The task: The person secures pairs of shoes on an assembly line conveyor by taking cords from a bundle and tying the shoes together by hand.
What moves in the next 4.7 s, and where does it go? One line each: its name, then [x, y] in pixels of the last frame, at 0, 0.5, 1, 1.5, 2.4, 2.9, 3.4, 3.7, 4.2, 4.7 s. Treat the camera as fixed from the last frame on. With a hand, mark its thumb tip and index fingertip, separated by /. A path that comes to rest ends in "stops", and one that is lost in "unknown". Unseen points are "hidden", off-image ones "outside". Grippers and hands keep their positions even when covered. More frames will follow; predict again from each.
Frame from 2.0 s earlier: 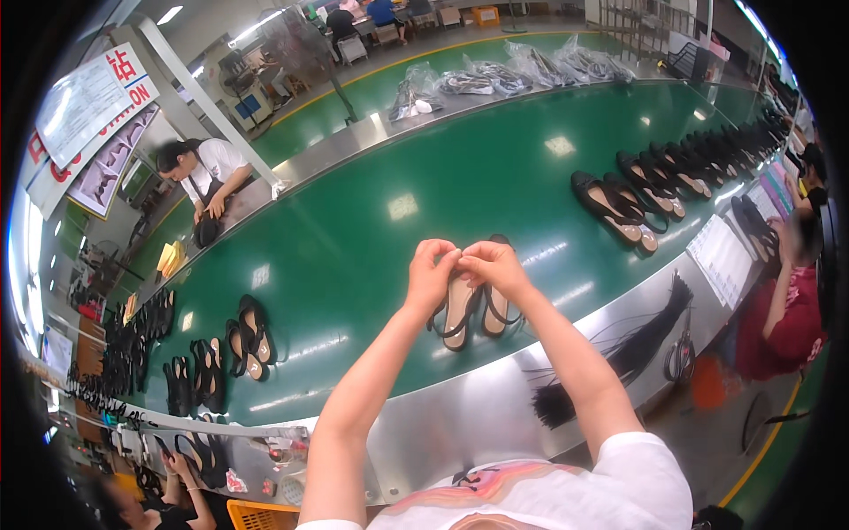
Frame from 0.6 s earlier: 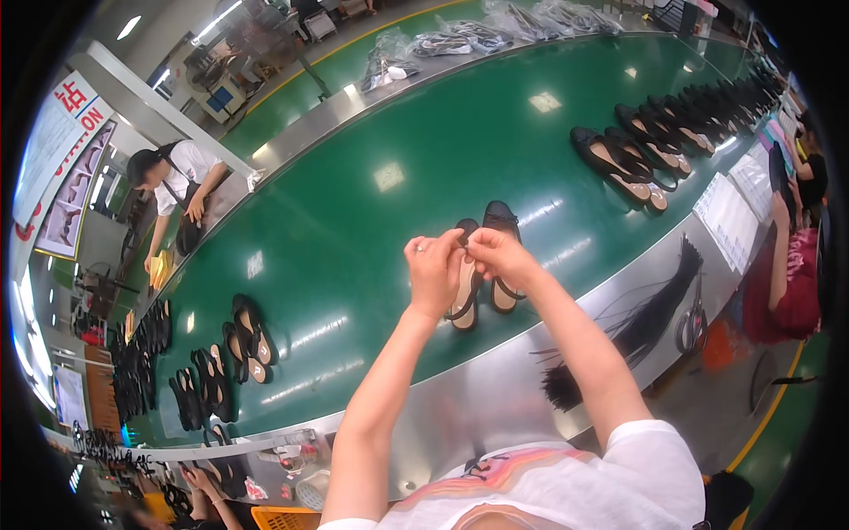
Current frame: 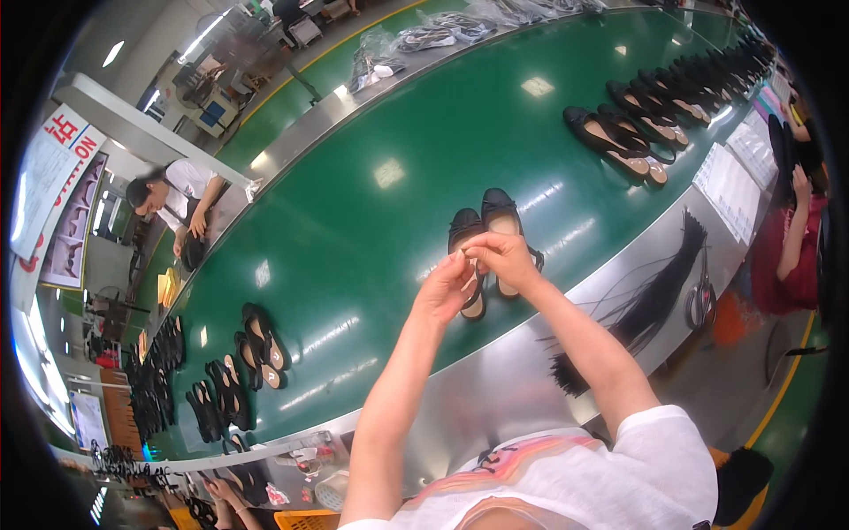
black slingback shoe: [467, 252] [467, 252] [437, 288] [478, 272] stops
black slingback shoe: [504, 232] [504, 232] [506, 240] [487, 268] stops
thin black cord: [467, 254] [481, 240] hidden hidden hidden hidden hidden hidden hidden hidden
left hand: [463, 254]/[466, 252] [484, 254]/[490, 258] [462, 289]/[454, 270] [465, 339]/[441, 323] [470, 347]/[456, 328] [464, 356]/[451, 338] [418, 346]/[412, 322] [280, 355]/[308, 303] [355, 317]/[372, 292] [429, 355]/[413, 341]
right hand: [470, 248]/[466, 246] [488, 234]/[484, 236] [499, 241]/[510, 224] [494, 243]/[489, 226] [464, 343]/[469, 339] [463, 352]/[470, 349] [480, 262]/[452, 264] [403, 147]/[309, 171] [404, 263]/[376, 273] [423, 350]/[421, 343]

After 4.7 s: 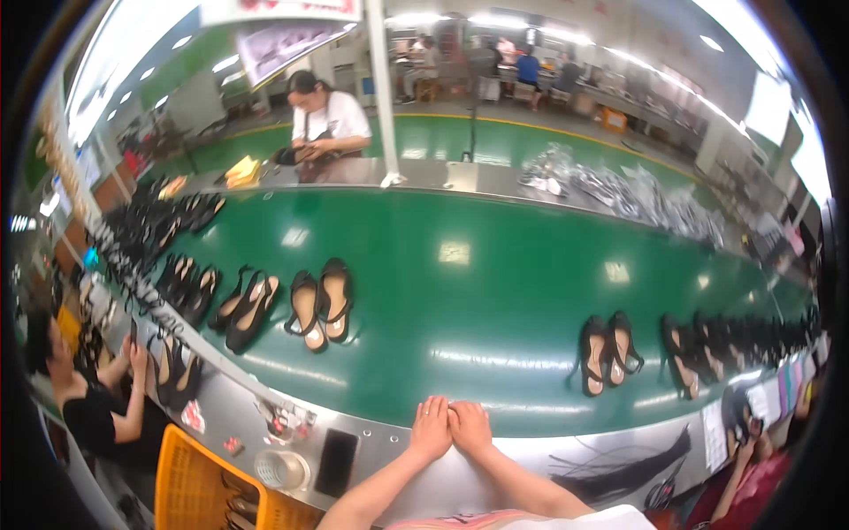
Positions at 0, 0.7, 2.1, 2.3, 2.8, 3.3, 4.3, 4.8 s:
left hand: [452, 418]/[446, 400] [446, 422]/[442, 418] [456, 420]/[457, 412] [452, 422]/[452, 418] [453, 420]/[450, 420] [450, 421]/[450, 413] [451, 423]/[452, 412] [460, 433]/[459, 423]
right hand: [453, 412]/[453, 406] [446, 420]/[444, 420] [455, 416]/[453, 416] [453, 418]/[451, 416] [455, 418]/[452, 416] [455, 421]/[452, 421] [453, 434]/[456, 428] [454, 433]/[455, 426]

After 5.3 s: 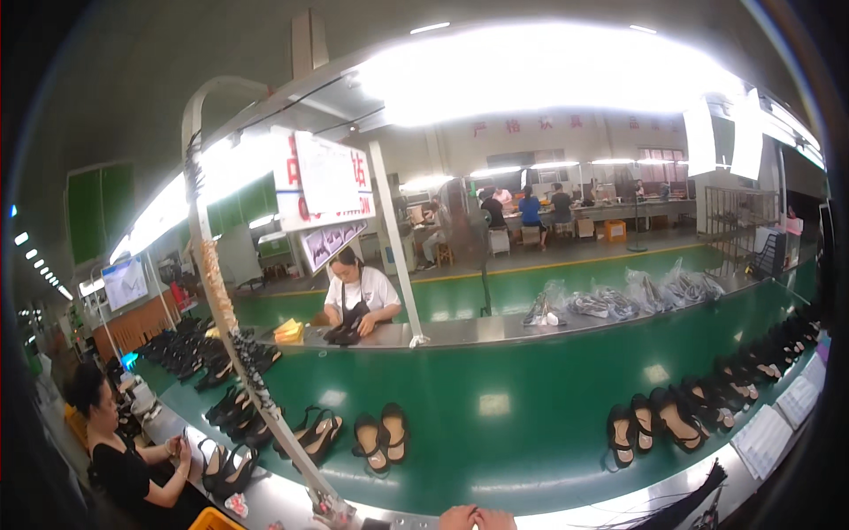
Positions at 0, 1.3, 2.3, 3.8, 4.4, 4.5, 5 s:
left hand: [476, 511]/[475, 506] [467, 512]/[462, 512] [462, 516]/[456, 513] [472, 525]/[465, 516] [465, 526]/[456, 518] [462, 526]/[453, 517] [483, 521]/[473, 513]
right hand: [477, 517]/[481, 512] outside outside [483, 529]/[487, 517] outside/[488, 522] outside/[486, 520] outside/[500, 516]

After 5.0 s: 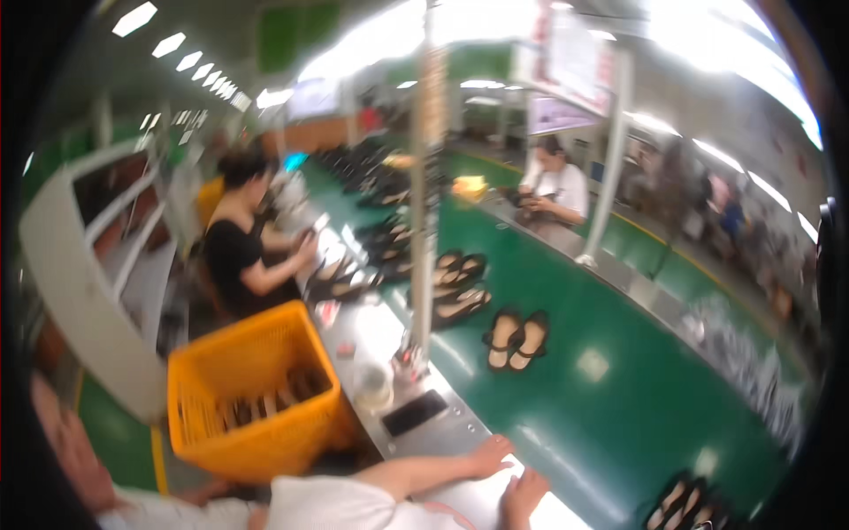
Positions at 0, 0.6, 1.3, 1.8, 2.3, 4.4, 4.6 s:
black slingback shoe with bow: [501, 339] [501, 339] [501, 339] [501, 339] [501, 339] [491, 445] [489, 449]
black slingback shoe with bow: [529, 339] [529, 339] [529, 339] [529, 339] [529, 339] [505, 490] [498, 498]
left hand: [512, 462]/[512, 448] [517, 465]/[516, 450] [464, 394]/[509, 411] [389, 431]/[432, 450] [351, 438]/[398, 462] [478, 477]/[487, 473] [486, 483]/[500, 483]
right hand: [514, 480]/[527, 469] [520, 478]/[532, 468] [539, 448]/[537, 442] [478, 389]/[421, 380] [453, 385]/[374, 378] [525, 493]/[528, 491] [508, 499]/[511, 498]

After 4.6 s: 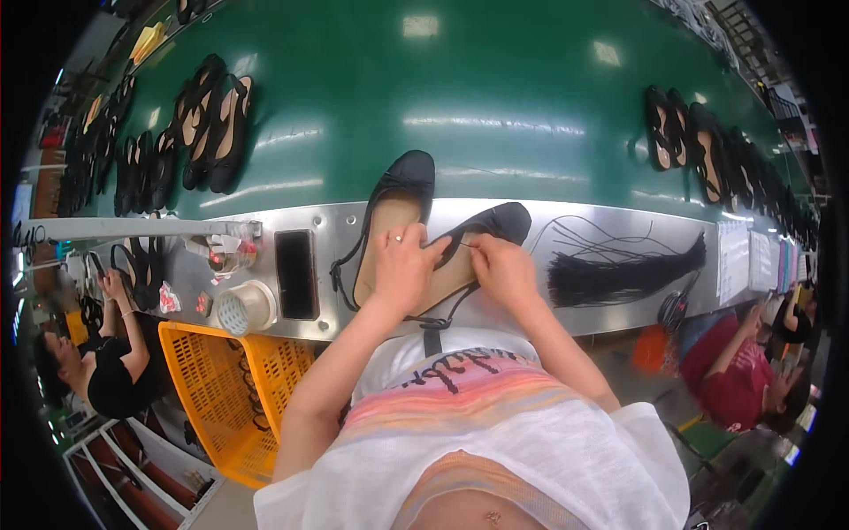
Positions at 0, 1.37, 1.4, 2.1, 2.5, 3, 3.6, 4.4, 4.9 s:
left hand: [434, 258]/[447, 244] [418, 259]/[433, 248] [418, 259]/[433, 247] [425, 262]/[440, 242] [440, 249]/[437, 235] [378, 235]/[381, 237] [410, 237]/[410, 232] [404, 237]/[407, 235] [399, 229]/[402, 227]
right hand: [476, 251]/[476, 245] [460, 241]/[460, 236] [461, 241]/[461, 236] [461, 245]/[460, 239] [456, 243]/[455, 240] [460, 246]/[455, 222] [423, 210]/[425, 205] [428, 218]/[425, 218] [419, 217]/[420, 215]

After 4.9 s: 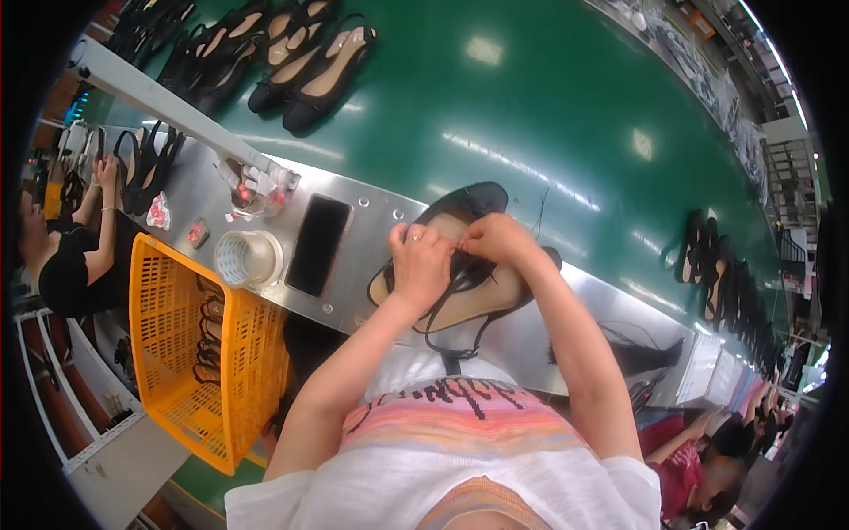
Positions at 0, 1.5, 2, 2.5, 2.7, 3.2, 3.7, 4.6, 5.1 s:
black slingback shoe with bow: [447, 232] [441, 262] stops
thin black cord: hidden hidden hidden hidden hidden [585, 322] [624, 325] [572, 282] [540, 283]
left hand: [450, 251]/[454, 250] [496, 280]/[497, 275] [506, 292]/[505, 287] [470, 287]/[466, 282] [468, 289]/[465, 285] [521, 344]/[528, 343] [495, 332]/[498, 326] [511, 343]/[507, 336] [518, 381]/[499, 336]
right hand: [470, 247]/[468, 245] [509, 293]/[514, 283] [498, 302]/[508, 290] [541, 347]/[539, 336] [586, 344]/[583, 338] [545, 315]/[544, 307] [627, 315]/[635, 319] [634, 250]/[623, 237] [578, 260]/[574, 254]

